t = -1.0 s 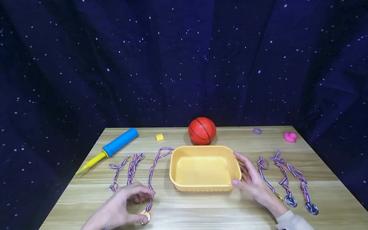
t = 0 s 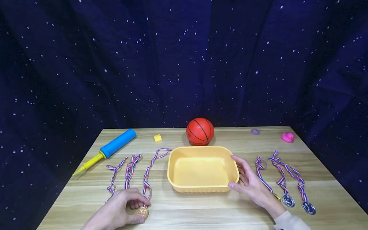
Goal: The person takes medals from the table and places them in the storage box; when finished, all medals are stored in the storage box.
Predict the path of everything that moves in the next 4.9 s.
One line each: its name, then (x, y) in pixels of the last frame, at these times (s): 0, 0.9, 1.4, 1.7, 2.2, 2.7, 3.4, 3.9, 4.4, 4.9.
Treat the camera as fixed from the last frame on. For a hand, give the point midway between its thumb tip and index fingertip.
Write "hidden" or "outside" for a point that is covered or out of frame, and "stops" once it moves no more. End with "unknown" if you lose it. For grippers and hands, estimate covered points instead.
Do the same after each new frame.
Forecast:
bronze medal with striped ribbon: (143, 213) (140, 193) (136, 164) (141, 138) (156, 106) (196, 183) (196, 183) (196, 183) (196, 183) (189, 179)
left hand: (146, 210) (141, 193) (136, 160) (140, 137) (152, 108) (159, 106) (166, 137) (168, 148) (169, 150) (167, 141)

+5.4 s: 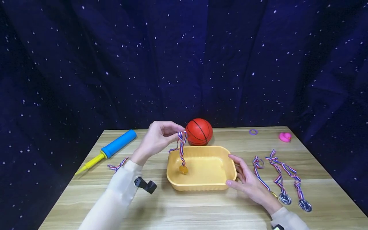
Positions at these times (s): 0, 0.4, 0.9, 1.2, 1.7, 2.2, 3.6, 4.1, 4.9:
bronze medal with striped ribbon: (183, 169) (189, 168) (191, 174) stops
left hand: (180, 134) (186, 140) (185, 157) (182, 154) (165, 147) (141, 168) (121, 201) stops

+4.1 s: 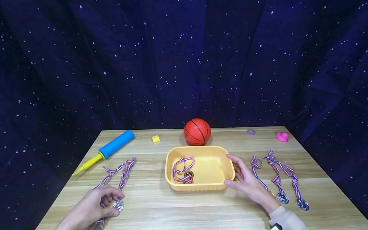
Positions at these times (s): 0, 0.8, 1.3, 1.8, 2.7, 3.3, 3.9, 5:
silver medal with striped ribbon: (118, 205) (119, 205) (118, 205) (124, 198) (130, 153) (140, 129) (164, 102) (199, 158)
left hand: (120, 203) (121, 203) (120, 204) (125, 196) (129, 152) (140, 129) (164, 102) (196, 155)

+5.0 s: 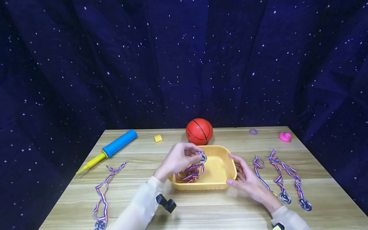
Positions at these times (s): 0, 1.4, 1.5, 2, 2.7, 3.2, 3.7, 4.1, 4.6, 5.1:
silver medal with striped ribbon: (201, 157) (200, 179) stops
silver medal with striped ribbon: (100, 225) (100, 225) (100, 225) (100, 225) (102, 221) (104, 221) (104, 220) (106, 211) (108, 195) (118, 173)
left hand: (198, 154) (178, 153) (169, 154) (130, 173) (107, 212) (104, 217) (106, 217) (110, 209) (111, 192) (121, 170)

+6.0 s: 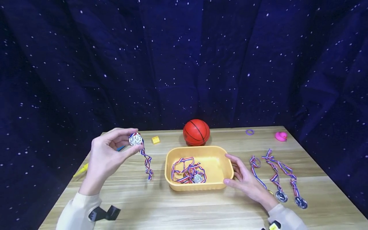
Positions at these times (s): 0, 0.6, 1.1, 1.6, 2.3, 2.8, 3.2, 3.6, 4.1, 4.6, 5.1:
silver medal with striped ribbon: (136, 140) (160, 105) (194, 118) (204, 149) (206, 168) (207, 176) stops
left hand: (139, 139) (162, 106) (195, 119) (205, 149) (206, 168) (200, 155) (176, 154) (168, 163) (169, 166) stops
right hand: (221, 166) (221, 166) (221, 166) (221, 166) (221, 166) (221, 166) (221, 166) (221, 166) (221, 166) (232, 158) (277, 154)

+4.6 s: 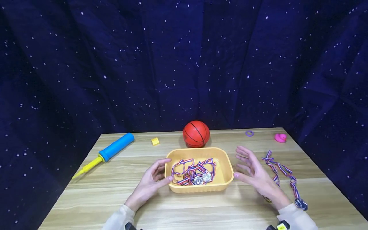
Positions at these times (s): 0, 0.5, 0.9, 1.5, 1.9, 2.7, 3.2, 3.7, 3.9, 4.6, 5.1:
silver medal with striped ribbon: (302, 205) (302, 205) (302, 205) (302, 205) (300, 206) (303, 204) (303, 199) (299, 182) (297, 168) (278, 132) (263, 108)
right hand: (232, 159) (276, 155) (294, 175) (292, 194) (290, 199) (290, 201) (290, 195) (291, 177) (289, 164) (272, 128) (256, 106)

